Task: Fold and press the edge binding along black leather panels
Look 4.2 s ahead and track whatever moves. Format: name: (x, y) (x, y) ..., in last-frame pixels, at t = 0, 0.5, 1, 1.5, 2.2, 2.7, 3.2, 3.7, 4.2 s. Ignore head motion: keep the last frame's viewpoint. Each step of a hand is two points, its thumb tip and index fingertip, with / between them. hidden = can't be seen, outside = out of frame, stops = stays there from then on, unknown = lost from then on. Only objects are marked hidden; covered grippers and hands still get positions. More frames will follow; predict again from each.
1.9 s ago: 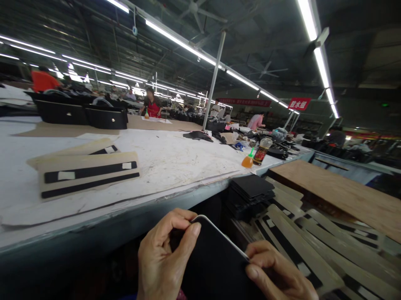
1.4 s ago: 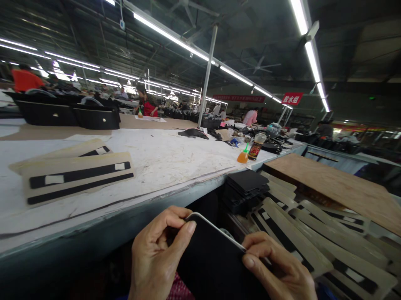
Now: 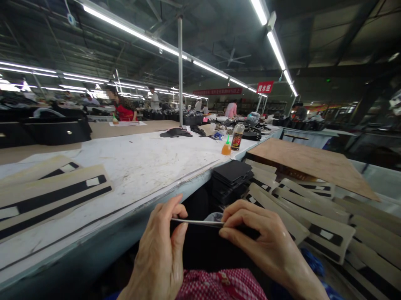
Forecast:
black leather panel with beige backing: (202, 247) (213, 263) (212, 264) (196, 232) (201, 235) (208, 246) (209, 243) (218, 238) (224, 242)
left hand: (177, 221)/(181, 196) (203, 236)/(202, 238) (205, 234)/(199, 238) (188, 218)/(190, 227) (171, 228)/(164, 226) (180, 246)/(174, 238) unknown
right hand: (219, 227)/(225, 239) (213, 235)/(226, 246) (211, 235)/(222, 242) (210, 227)/(203, 225) (235, 213)/(240, 219) (245, 209)/(247, 216) (243, 205)/(248, 216) (247, 209)/(256, 222) (248, 208)/(253, 216)

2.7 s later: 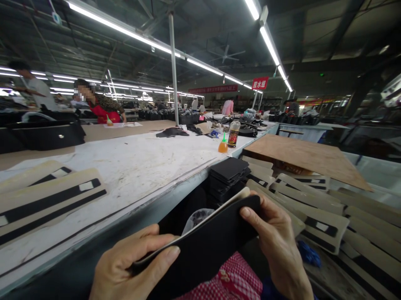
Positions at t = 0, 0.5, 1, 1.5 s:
black leather panel with beige backing: (202, 246) (204, 242) (212, 237) (218, 240)
right hand: (239, 206)/(242, 213) (237, 202)/(243, 213) (241, 206)/(250, 218) (242, 205)/(247, 212)

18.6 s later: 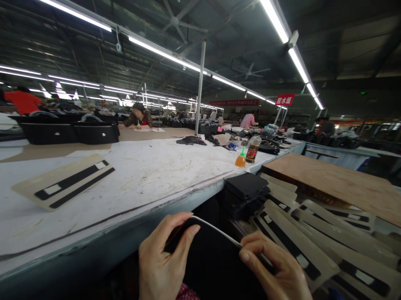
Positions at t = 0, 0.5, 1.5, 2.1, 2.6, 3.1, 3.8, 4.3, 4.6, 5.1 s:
beige backing piece with black strips: (213, 227) (215, 226) (215, 241) (215, 255) (210, 245) (215, 234) (222, 236) (218, 240) (218, 241) (213, 243)
black leather panel: (210, 262) (213, 264) (222, 270) (219, 273) (215, 271) (220, 266) (223, 262) (218, 255) (217, 256) (212, 261)
left hand: (192, 222)/(192, 218) (195, 217)/(200, 221) (194, 230)/(185, 237) unknown
right hand: (240, 247)/(245, 267) (238, 251)/(243, 271) (243, 243)/(251, 261) (240, 244)/(250, 264) (230, 234)/(237, 248) (237, 229)/(249, 247) (224, 237)/(231, 250) (223, 237)/(224, 244) (225, 242)/(221, 251) (233, 261)/(225, 250)

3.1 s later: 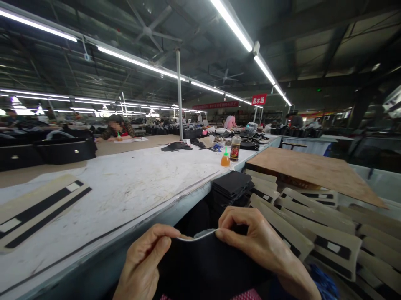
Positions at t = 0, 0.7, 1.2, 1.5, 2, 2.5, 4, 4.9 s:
beige backing piece with black strips: (195, 238) (205, 238) (205, 243) (206, 244) (200, 247) (206, 247) (206, 221) (213, 229)
black leather panel: (200, 268) (207, 264) (205, 258) (206, 259) (201, 266) (200, 272) (201, 260) (211, 265)
left hand: (172, 232)/(176, 236) (192, 244)/(203, 238) (193, 242)/(200, 252) (191, 248)/(198, 258) (182, 250)/(191, 254) (181, 252)/(193, 258) (172, 247)/(179, 242) (185, 259)/(196, 247)
right hand: (216, 228)/(227, 244) (207, 239)/(214, 250) (210, 239)/(211, 246) (213, 243)/(210, 254) (221, 261)/(213, 252) unknown

